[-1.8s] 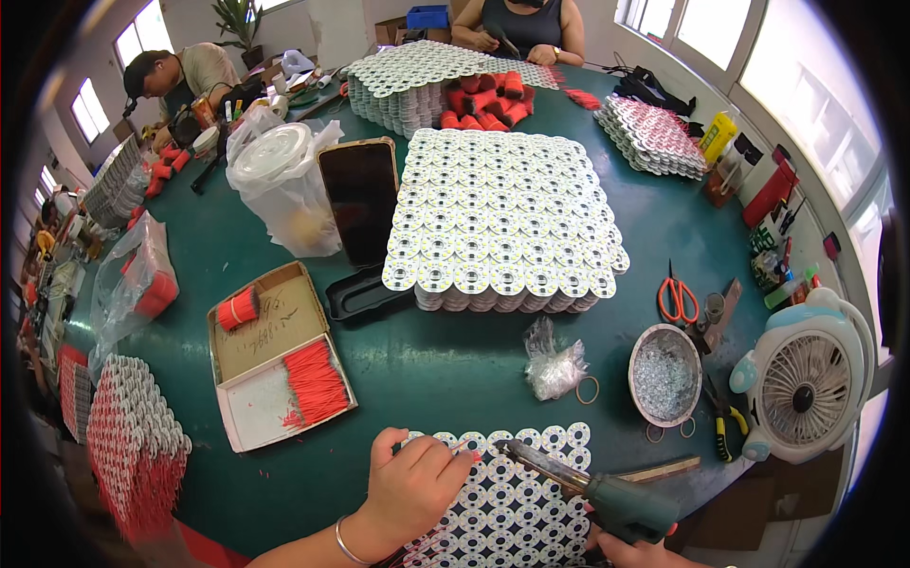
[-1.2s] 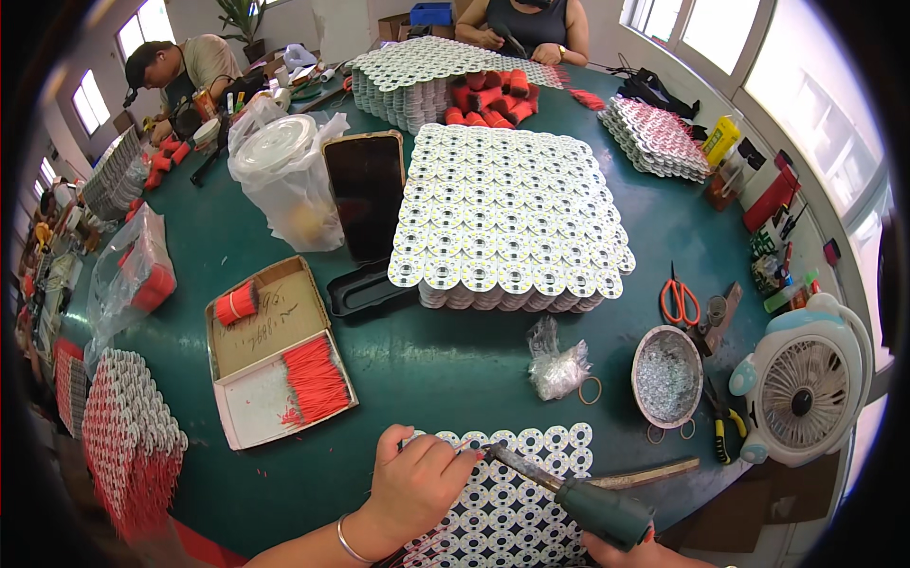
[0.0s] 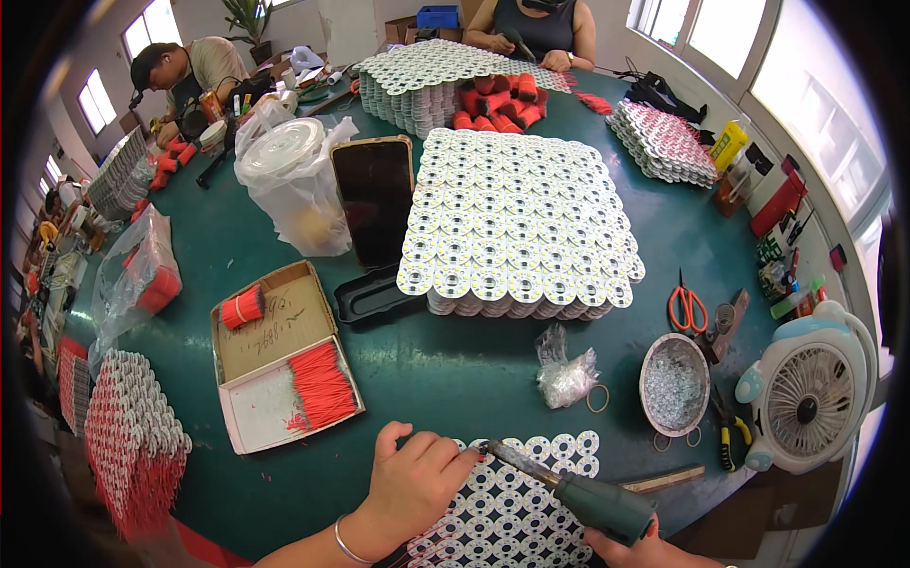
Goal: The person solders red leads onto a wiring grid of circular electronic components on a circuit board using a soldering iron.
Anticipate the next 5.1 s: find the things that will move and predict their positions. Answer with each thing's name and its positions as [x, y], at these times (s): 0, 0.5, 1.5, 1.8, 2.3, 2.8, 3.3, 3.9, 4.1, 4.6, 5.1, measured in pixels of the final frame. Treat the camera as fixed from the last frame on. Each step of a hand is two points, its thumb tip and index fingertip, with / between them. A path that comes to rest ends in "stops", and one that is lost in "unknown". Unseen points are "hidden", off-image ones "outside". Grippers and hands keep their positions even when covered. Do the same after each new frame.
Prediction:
green soldering gun: [589, 500] [624, 499] [590, 522] [594, 524] [604, 529] [592, 533] [610, 533] [586, 542] [585, 541] [608, 543] [594, 548]
few red wire leads: [475, 452] [479, 455] [476, 477] [477, 479] [482, 487] [483, 485] [480, 490] [474, 499] [474, 497] [477, 507] [479, 505]
left hand: [459, 463]/[471, 457] [459, 464]/[471, 456] [461, 490]/[470, 484] [460, 491]/[469, 484] [466, 497]/[473, 494] [471, 495]/[474, 495] [466, 501]/[473, 497] [461, 511]/[466, 506] [460, 511]/[466, 505] [459, 519]/[472, 513] [463, 521]/[474, 515]
right hand: [587, 531]/[586, 503] [601, 528]/[601, 502] [584, 549]/[587, 530] [583, 551]/[587, 522] [593, 556]/[596, 532] [584, 558]/[590, 532] [595, 558]/[597, 539] [582, 567]/[584, 546] [581, 566]/[584, 544] [595, 566]/[597, 545] outside/[591, 551]

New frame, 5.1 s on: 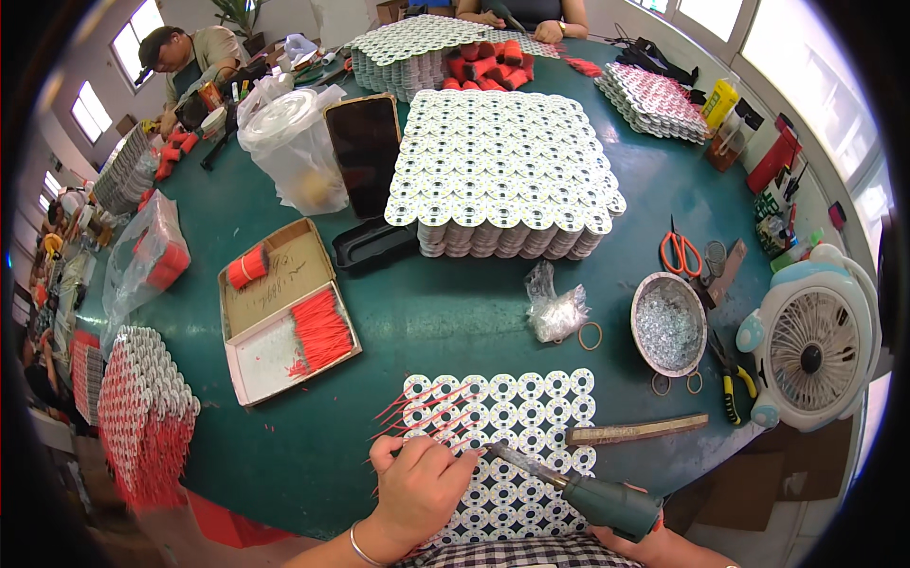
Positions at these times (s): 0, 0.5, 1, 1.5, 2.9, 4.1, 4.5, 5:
green soldering gun: [596, 500] [611, 502] [593, 509] [603, 516] [620, 518] [677, 451] [671, 440] [671, 441]
few red wire leads: [476, 452] [476, 450] [473, 464] [470, 464] [471, 479] hidden hidden hidden
left hand: [461, 469]/[471, 461] [464, 465]/[472, 460] [457, 482]/[467, 473] [458, 480]/[466, 473] [462, 493]/[469, 486] [419, 456]/[422, 446] [322, 307]/[320, 293] [323, 309]/[325, 301]
right hand: [589, 526]/[592, 503] [589, 531]/[590, 507] [580, 539]/[584, 516] [579, 542]/[580, 519] [595, 543]/[591, 524] [653, 492]/[661, 449] [653, 479]/[658, 435] [651, 483]/[659, 437]

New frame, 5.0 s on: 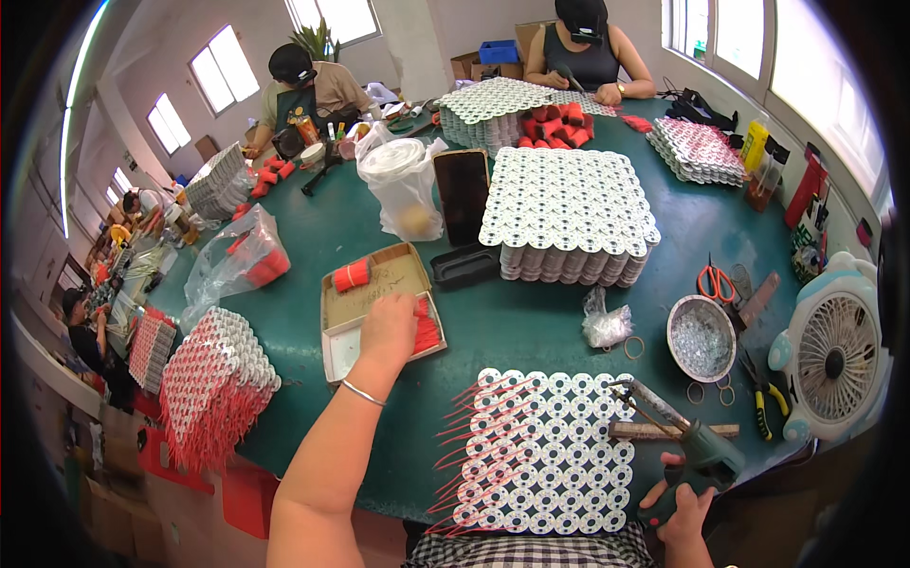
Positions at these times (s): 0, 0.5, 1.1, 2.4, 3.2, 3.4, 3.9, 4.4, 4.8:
green soldering gun: [704, 447] [705, 447] [712, 447] [638, 538] [668, 528] [673, 525] [635, 542] [628, 540] [619, 544]
small bunch of red wire leads: hidden [424, 303] [409, 315] [524, 492] [528, 491] [520, 495] [513, 504] stops
left hand: [414, 317]/[416, 311] [416, 308]/[416, 307] [400, 318]/[407, 311] [503, 502]/[516, 491] [506, 498]/[516, 492] [497, 500]/[509, 492] [501, 514]/[504, 506] stops
right hand: [683, 484]/[694, 446] [684, 484]/[692, 445] [688, 484]/[696, 447] [625, 560]/[622, 538] [648, 557]/[638, 526] [657, 555]/[648, 520] [628, 564]/[627, 536] [620, 564]/[620, 540] [614, 564]/[613, 542]

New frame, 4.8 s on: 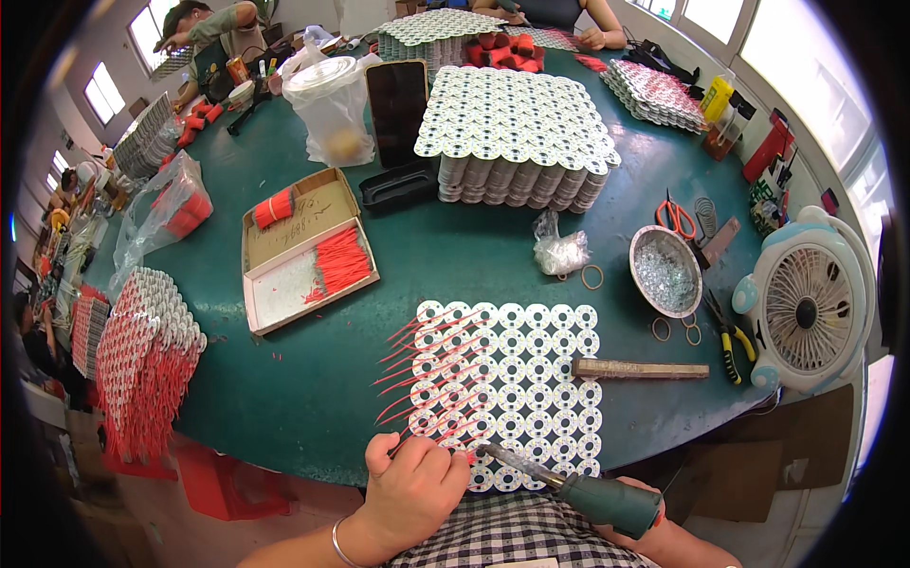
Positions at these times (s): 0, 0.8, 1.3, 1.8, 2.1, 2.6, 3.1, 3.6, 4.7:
green soldering gun: [593, 497] [597, 492] [622, 481] [646, 493] [617, 498] [599, 499] [643, 490] [611, 499] [670, 443]
small bunch of red wire leads: [469, 457] [469, 457] [468, 458] [488, 477] [481, 468] [480, 466] [483, 480] [470, 481] [404, 459]
left hand: [460, 468]/[456, 468] [455, 474]/[455, 464] [455, 473]/[454, 470] [462, 487]/[470, 474] [463, 479]/[470, 469] [463, 479]/[471, 467] [458, 482]/[467, 475] [456, 491]/[459, 488] [394, 464]/[398, 457]
right hand: [590, 519]/[587, 495] [593, 519]/[590, 488] [614, 511]/[606, 478] [629, 521]/[621, 490] [612, 525]/[607, 494] [600, 526]/[597, 501] [631, 523]/[626, 477] [610, 531]/[603, 494] [659, 481]/[655, 436]

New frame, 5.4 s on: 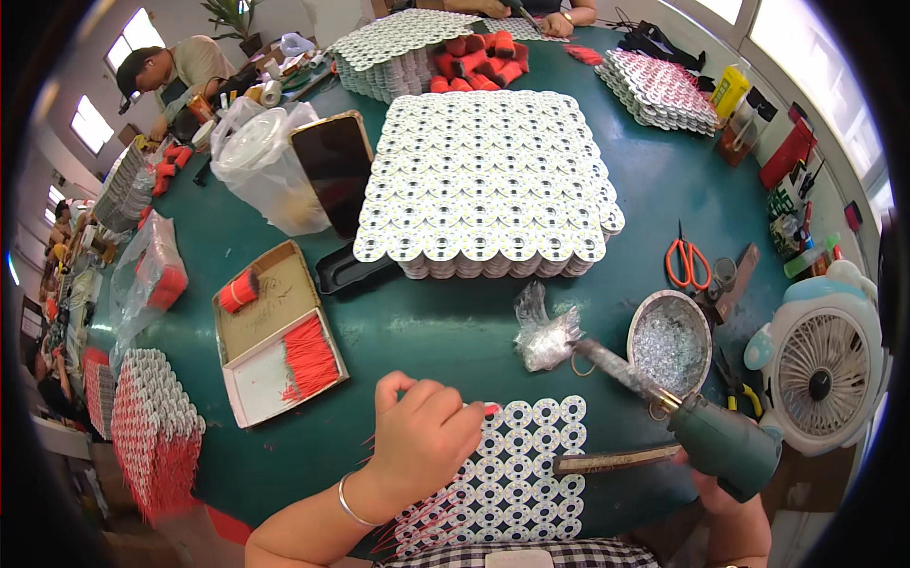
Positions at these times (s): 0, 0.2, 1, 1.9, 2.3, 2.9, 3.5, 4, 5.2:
green soldering gun: [707, 433] [680, 426] [625, 483] [590, 476] [642, 467] [612, 481] [609, 489] [608, 500] [630, 504]
small bunch of red wire leads: [489, 410] [480, 408] [484, 429] [483, 418] [483, 422] [494, 425] [492, 428] [484, 445] [487, 456]
left hand: [471, 419]/[476, 413] [462, 414]/[465, 407] [473, 437]/[473, 435] [467, 430]/[477, 421] [466, 425]/[473, 420] [476, 436]/[487, 433] [476, 437]/[485, 434] [465, 458]/[476, 451] [472, 459]/[475, 455]
right hand: [681, 471]/[676, 428] [671, 470]/[662, 423] [608, 510]/[610, 480] [589, 504]/[598, 468] [613, 505]/[614, 472] [606, 510]/[610, 477] [597, 512]/[605, 486] [595, 529]/[604, 505] [605, 528]/[608, 507]

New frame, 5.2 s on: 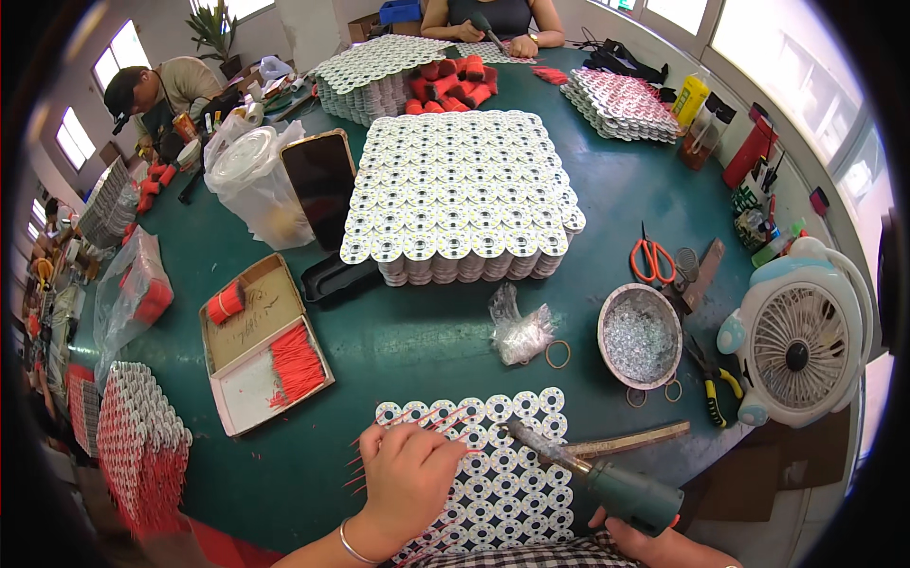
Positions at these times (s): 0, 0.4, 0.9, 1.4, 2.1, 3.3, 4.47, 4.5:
green soldering gun: [619, 491] [598, 496] [591, 494] [621, 485] [596, 500] [608, 509] stops
small bunch of red wire leads: [471, 452] [473, 449] [478, 447] [476, 447] [466, 466] [478, 472] stops
left hand: [456, 456]/[459, 451] [461, 462]/[469, 456] [465, 460]/[472, 454] [463, 459]/[465, 456] [454, 485]/[463, 472] stops
right hand: [597, 517]/[597, 496] [591, 523]/[591, 501] [586, 523]/[586, 500] [604, 520]/[598, 489] [590, 530]/[589, 506] [602, 538]/[597, 506] stops

